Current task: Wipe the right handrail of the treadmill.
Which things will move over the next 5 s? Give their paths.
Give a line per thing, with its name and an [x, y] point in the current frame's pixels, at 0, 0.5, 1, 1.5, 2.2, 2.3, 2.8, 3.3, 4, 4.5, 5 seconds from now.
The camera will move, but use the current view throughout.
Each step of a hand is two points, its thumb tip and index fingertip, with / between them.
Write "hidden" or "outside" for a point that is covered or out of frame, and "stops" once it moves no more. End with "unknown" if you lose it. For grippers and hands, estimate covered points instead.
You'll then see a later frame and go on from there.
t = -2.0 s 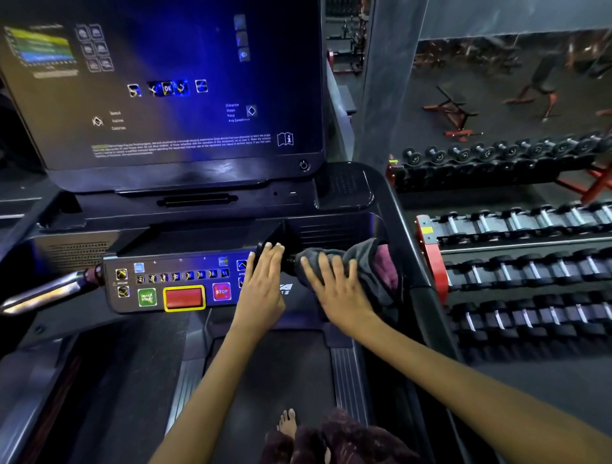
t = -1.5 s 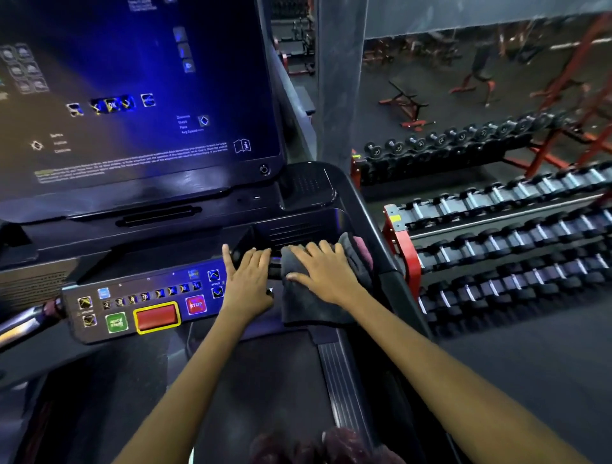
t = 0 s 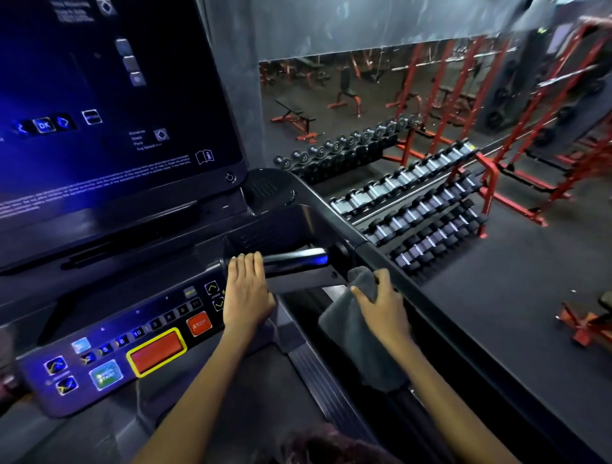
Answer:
gray and pink cleaning cloth: [361, 328] [407, 302] [401, 300] [442, 339] [509, 402] [540, 438] outside outside outside outside outside
left hand: [261, 297]/[250, 263] [264, 293]/[252, 257] [264, 297]/[252, 259] [276, 294]/[268, 251] [393, 330]/[408, 283] [415, 351]/[441, 308] [454, 375]/[461, 328] outside/[602, 444] outside/[601, 447] outside/[592, 450] [526, 441]/[525, 453]
right hand: [356, 287]/[369, 281] [367, 294]/[373, 257] [377, 306]/[363, 275] [403, 333]/[388, 301] [465, 394]/[447, 352] [482, 420]/[466, 372] outside outside outside outside outside/[501, 432]

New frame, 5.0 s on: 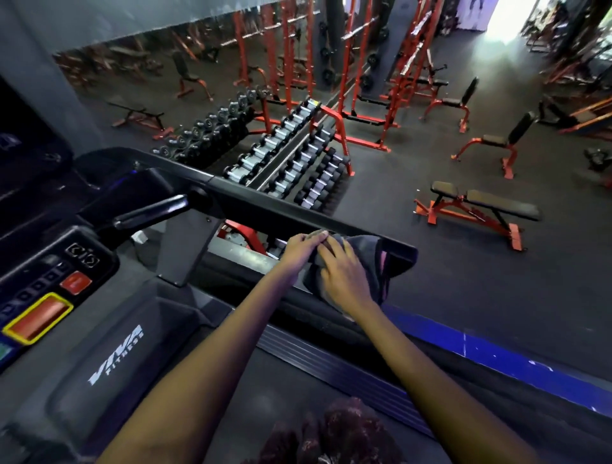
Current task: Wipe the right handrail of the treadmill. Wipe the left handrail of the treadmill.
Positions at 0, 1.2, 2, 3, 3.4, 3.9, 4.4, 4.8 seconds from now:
gray and pink cleaning cloth: [348, 269] outside outside outside outside outside outside outside
left hand: [323, 235]/[326, 242] outside unknown
right hand: [323, 268]/[315, 240] outside unknown

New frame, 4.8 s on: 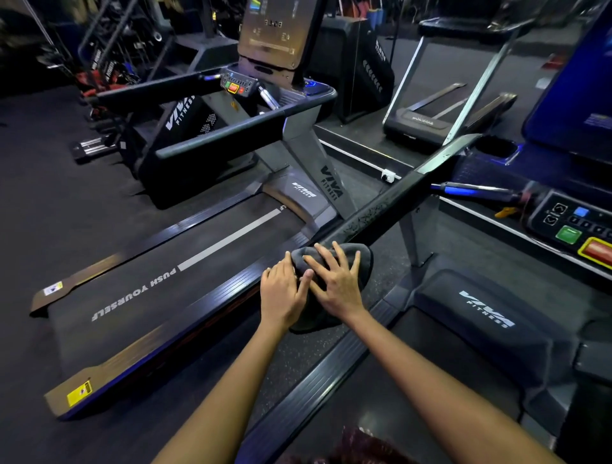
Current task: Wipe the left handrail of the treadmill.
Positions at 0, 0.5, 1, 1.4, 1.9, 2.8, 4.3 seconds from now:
gray and pink cleaning cloth: [330, 282] [338, 290] [350, 283] [353, 276] [365, 272] [366, 264] [397, 235]
left hand: [310, 267]/[288, 257] [304, 263]/[291, 260] [305, 263]/[293, 260] [311, 243]/[298, 252] [330, 250]/[305, 238] [325, 238]/[316, 225] [374, 248]/[343, 212]
right hand: [305, 275]/[307, 260] [319, 270]/[317, 260] [331, 262]/[330, 250] [329, 256]/[329, 243] [345, 250]/[343, 237] [345, 237]/[348, 227] [375, 208]/[375, 204]

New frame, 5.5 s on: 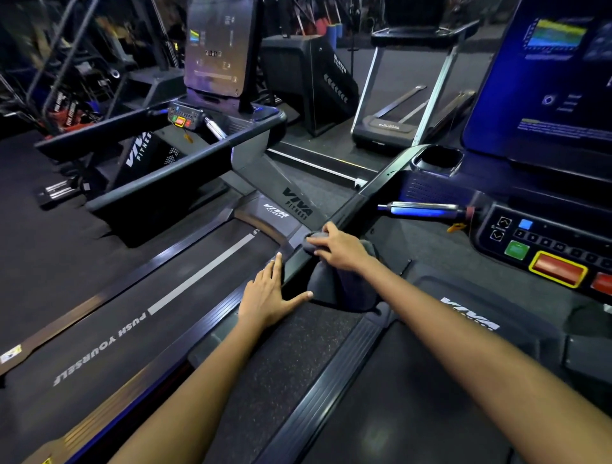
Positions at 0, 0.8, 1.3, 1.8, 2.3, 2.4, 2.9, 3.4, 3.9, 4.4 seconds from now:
gray and pink cleaning cloth: [340, 273] [370, 243] [373, 237] [374, 236] [374, 235] [371, 234] [378, 229] [370, 234] [382, 226] [370, 241]
left hand: [314, 295]/[278, 252] [306, 267]/[283, 247] [342, 239]/[316, 223] [341, 238]/[316, 221] [343, 241]/[328, 218] [341, 239]/[323, 217] [345, 237]/[322, 216] [352, 221]/[333, 204] [363, 218]/[339, 201] [363, 214]/[339, 200]
right hand: [316, 253]/[309, 240] [347, 221]/[343, 216] [350, 217]/[346, 212] [354, 214]/[352, 206] [351, 212]/[347, 206] [346, 214]/[340, 207] [354, 211]/[349, 207] [354, 216]/[344, 210] [360, 212]/[357, 199] [356, 226]/[350, 205]

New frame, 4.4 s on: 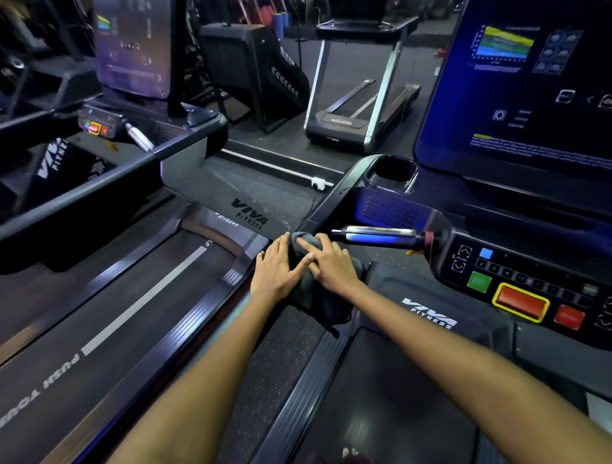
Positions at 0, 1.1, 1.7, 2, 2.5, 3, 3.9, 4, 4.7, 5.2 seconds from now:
gray and pink cleaning cloth: [325, 277] [283, 351] [204, 462] outside outside outside [238, 396] [224, 420] [241, 401] [258, 375]
left hand: [313, 255]/[286, 232] [230, 379]/[222, 336] outside/[166, 407] [132, 458]/[164, 408] outside/[163, 401] [149, 414]/[174, 399] [186, 418]/[198, 364] [186, 404]/[199, 374] [233, 381]/[230, 322] [235, 378]/[234, 322]
right hand: [307, 261]/[300, 236] [256, 328]/[252, 297] [183, 459]/[184, 409] outside/[187, 433] [184, 457]/[199, 416] [194, 436]/[211, 396] [237, 370]/[250, 341] [217, 395]/[230, 362] [253, 360]/[265, 333] [265, 342]/[275, 316]

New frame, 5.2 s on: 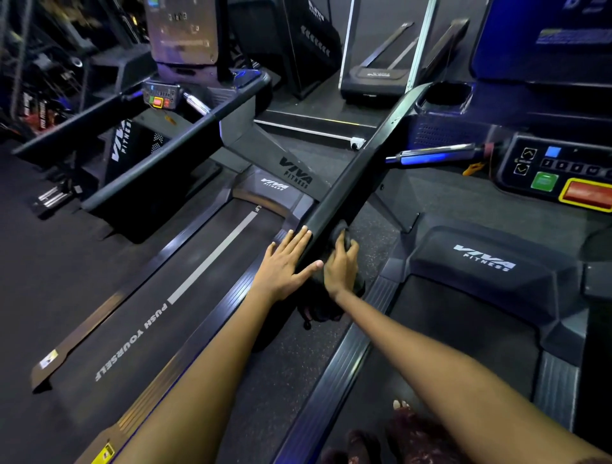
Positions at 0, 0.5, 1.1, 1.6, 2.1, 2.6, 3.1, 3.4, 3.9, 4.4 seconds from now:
gray and pink cleaning cloth: [330, 279] [336, 273] [356, 235] [359, 228] [363, 226] [371, 212] [373, 210] [373, 212] [406, 191] [443, 183]
left hand: [319, 262]/[310, 229] [345, 229]/[331, 207] [346, 230]/[332, 202] [343, 216]/[333, 205] [366, 190]/[353, 175] [361, 190]/[351, 171] [360, 182]/[352, 175] [362, 159]/[349, 165] [377, 153]/[375, 143] [373, 154]/[373, 136]
right hand: [334, 252]/[340, 232] [332, 229]/[345, 224] [352, 215]/[358, 194] [359, 206]/[364, 187] [359, 204]/[367, 188] [368, 196]/[373, 178] [369, 195]/[373, 178] [375, 186]/[378, 169] [386, 162]/[386, 164] [443, 156]/[441, 140]

